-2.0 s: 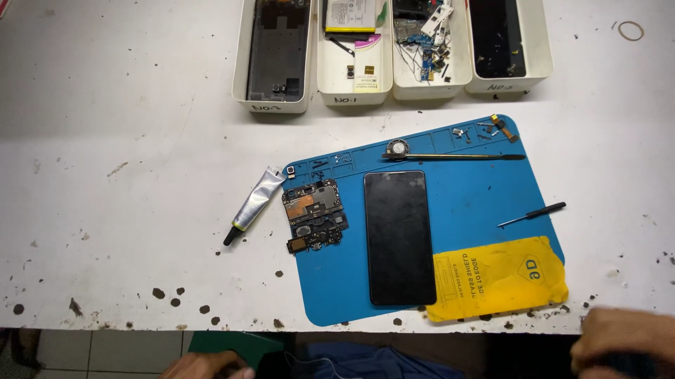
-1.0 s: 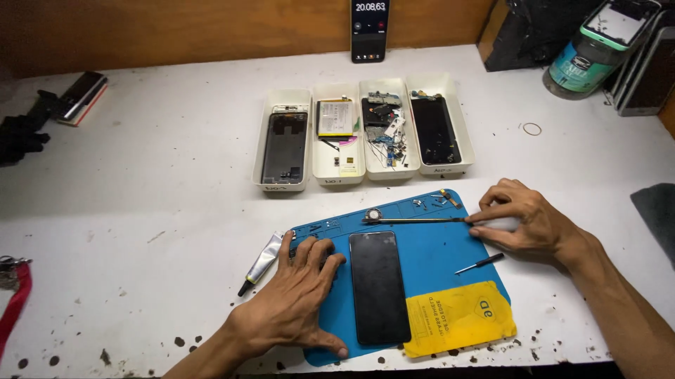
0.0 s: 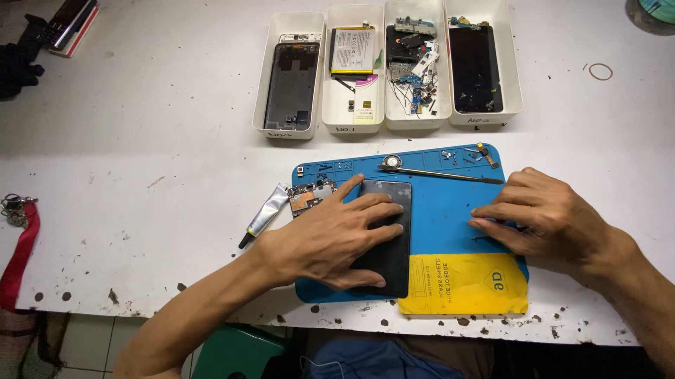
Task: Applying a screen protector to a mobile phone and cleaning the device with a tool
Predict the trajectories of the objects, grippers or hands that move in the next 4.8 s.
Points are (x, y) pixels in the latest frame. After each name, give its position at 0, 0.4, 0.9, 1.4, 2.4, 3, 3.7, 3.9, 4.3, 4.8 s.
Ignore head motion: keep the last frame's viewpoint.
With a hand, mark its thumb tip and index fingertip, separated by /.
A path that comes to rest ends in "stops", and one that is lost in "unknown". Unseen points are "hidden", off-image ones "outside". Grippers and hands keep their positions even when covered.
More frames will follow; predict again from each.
black smartphone: (382, 238) (382, 238) (382, 238) (385, 238) hidden (409, 241) (410, 237) stops
yellow 9D screen protector sheet: (464, 284) (464, 284) (464, 284) (469, 276) (466, 260) (497, 222) (512, 237) (509, 221) (517, 224) (516, 208)
small black screwdriver: (496, 223) (492, 217) (486, 208) (495, 191) stops
left hand: (385, 286)/(402, 229) (388, 284)/(406, 215) (388, 282)/(406, 215) (346, 282)/(419, 241) (402, 254)/(405, 248) (410, 248)/(418, 233) (408, 243)/(420, 225) stops
right hand: (473, 228)/(475, 218) (488, 234)/(477, 223) (485, 212)/(480, 199) (482, 269)/(465, 234) (481, 323)/(456, 245) (467, 244)/(471, 222) (474, 239)/(471, 226) (471, 232)/(475, 220) (476, 231)/(479, 221) (487, 233)/(495, 210)

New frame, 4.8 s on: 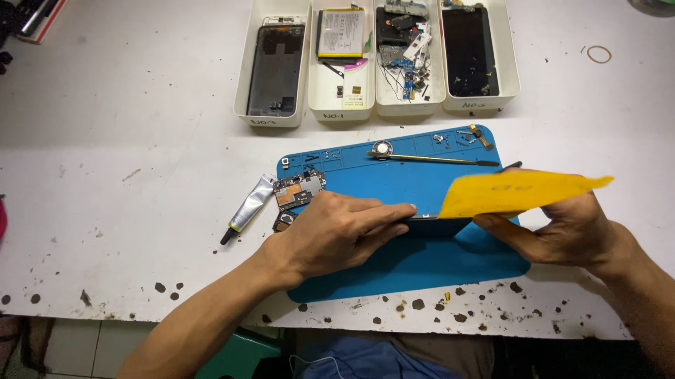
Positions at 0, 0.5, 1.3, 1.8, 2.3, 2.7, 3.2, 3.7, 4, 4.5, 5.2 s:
yellow 9D screen protector sheet: (517, 194) (512, 184) (520, 156) (474, 122) (493, 123) (522, 128) (517, 129) (530, 135) (535, 132) (530, 131) (541, 131)
left hand: (403, 232)/(415, 211) (402, 233)/(417, 214) (399, 227)/(413, 206) (420, 243)/(409, 200) (423, 258)/(416, 193) stops
right hand: (486, 222)/(494, 197) (478, 222)/(478, 202) (476, 213)/(473, 193) (465, 200)/(458, 176) (466, 202)/(459, 176) (466, 205)/(462, 176) (462, 199)/(459, 181) (468, 199)/(465, 184) (466, 198)/(463, 179) (462, 202)/(462, 196) (467, 202)/(466, 196)

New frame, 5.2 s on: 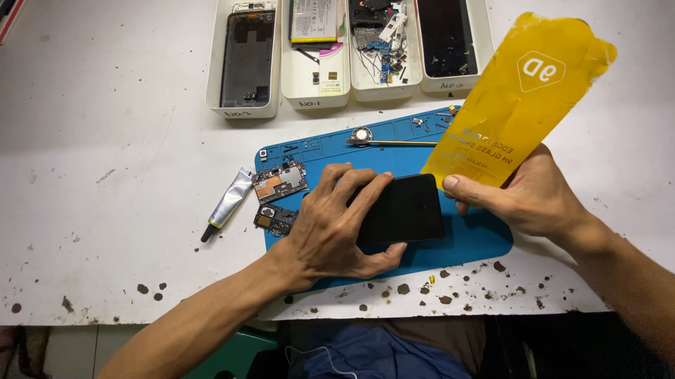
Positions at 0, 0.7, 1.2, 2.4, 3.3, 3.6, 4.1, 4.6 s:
black smartphone: (380, 212) (392, 212) (398, 218) (391, 223) (377, 221) (378, 216) (371, 205) (364, 184)
yellow 9D screen protector sheet: (515, 105) (577, 117) (570, 139) (485, 124) (467, 145) (470, 145) (480, 147) (479, 136)
left hand: (401, 239)/(389, 176) (414, 237)/(403, 178) (414, 252)/(417, 189) (359, 219)/(370, 159) (371, 178)/(372, 148) (365, 187)/(355, 145) (363, 183)/(355, 139) (346, 160)/(336, 131)
right hand: (448, 183)/(446, 178) (463, 191)/(473, 196) (467, 209)/(457, 189) (447, 209)/(432, 174) (412, 218)/(416, 207) (412, 216)/(414, 203) (412, 223)/(423, 194) (413, 213)/(414, 197)

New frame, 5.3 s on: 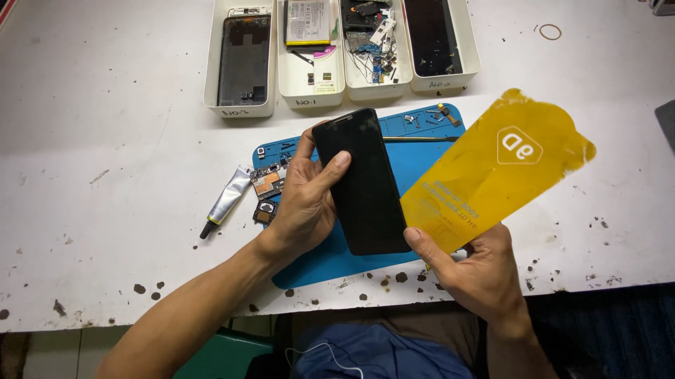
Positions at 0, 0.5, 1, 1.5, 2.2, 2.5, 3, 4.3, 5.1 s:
black smartphone: (362, 183) (356, 179) (355, 178) (347, 186) (347, 200) (342, 204) (343, 192) (352, 189) (351, 190)
yellow 9D screen protector sheet: (496, 174) (468, 175) (481, 207) (461, 233) (281, 261) (259, 266) (203, 211) (249, 189) (247, 187)
left hand: (346, 157)/(340, 131) (367, 171)/(358, 141) (365, 170)/(357, 134) (354, 160)/(361, 150) (354, 180)/(378, 158) (330, 183)/(369, 152) (330, 177)/(373, 187) (319, 167)/(397, 187) (326, 162)/(401, 178)
right hand: (409, 234)/(411, 229) (412, 231)/(414, 257) (390, 251)/(395, 242) (371, 281)/(367, 263) (377, 283)/(380, 267) (477, 155)/(477, 138) (451, 162)/(448, 160) (459, 169)/(447, 165) (456, 166)/(451, 154)

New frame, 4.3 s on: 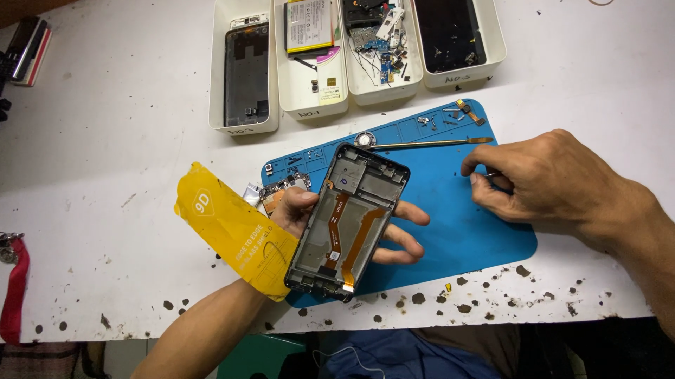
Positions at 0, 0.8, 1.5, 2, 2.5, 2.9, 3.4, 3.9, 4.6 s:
black smartphone: (347, 222) (346, 223) (347, 223) (345, 223) (347, 228) (345, 230) (345, 232) (365, 231) (375, 229)
yellow 9D screen protector sheet: (236, 232) (234, 230) (232, 230) (234, 230) (234, 228) (232, 226) (233, 226) (241, 237) (324, 315)
left hand: (309, 202)/(399, 215) (316, 195)/(403, 205) (320, 196)/(406, 201) (317, 193)/(403, 198) (318, 199)/(407, 205) (321, 194)/(410, 202) (322, 192)/(411, 203) (352, 203)/(416, 197) (376, 212)/(377, 156)
right hand: (481, 179)/(468, 174) (475, 178)/(469, 165) (461, 191)/(461, 177) (468, 180)/(471, 176) (462, 183)/(458, 167) (464, 184)/(455, 168) (468, 184)/(457, 170) (455, 184)/(449, 157) (458, 192)/(453, 163)

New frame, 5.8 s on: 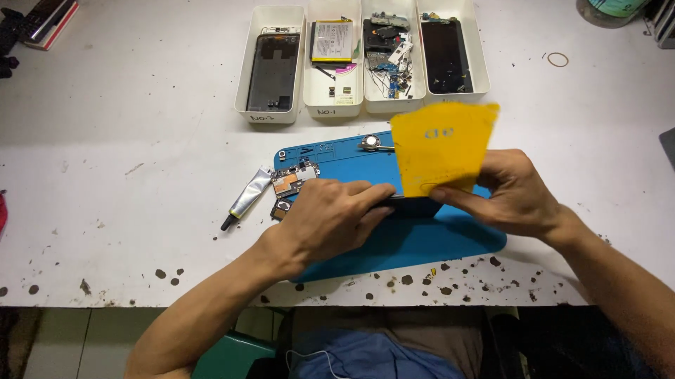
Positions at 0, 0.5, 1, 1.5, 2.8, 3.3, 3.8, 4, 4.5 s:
black smartphone: (385, 207) (388, 203) (390, 200) (391, 200) (392, 198) (413, 202) (405, 210) (408, 217) (407, 220)
yellow 9D screen protector sheet: (441, 151) (436, 172) (472, 169) (490, 165) (493, 155) (450, 102) (462, 117) (470, 124) (489, 135)
left hand: (387, 210)/(392, 193) (387, 207)/(384, 194) (388, 204)/(384, 192) (389, 204)/(384, 193) (391, 201)/(389, 186) (404, 195)/(401, 172) (423, 241)/(418, 176) (424, 248)/(422, 184) (424, 249)/(423, 190)
right hand: (437, 197)/(431, 174) (446, 202)/(440, 173) (453, 201)/(450, 168) (454, 197)/(454, 172) (451, 192)/(452, 176) (460, 173)/(457, 164) (459, 184)/(460, 176) (465, 194)/(465, 183) (467, 201)/(471, 195)

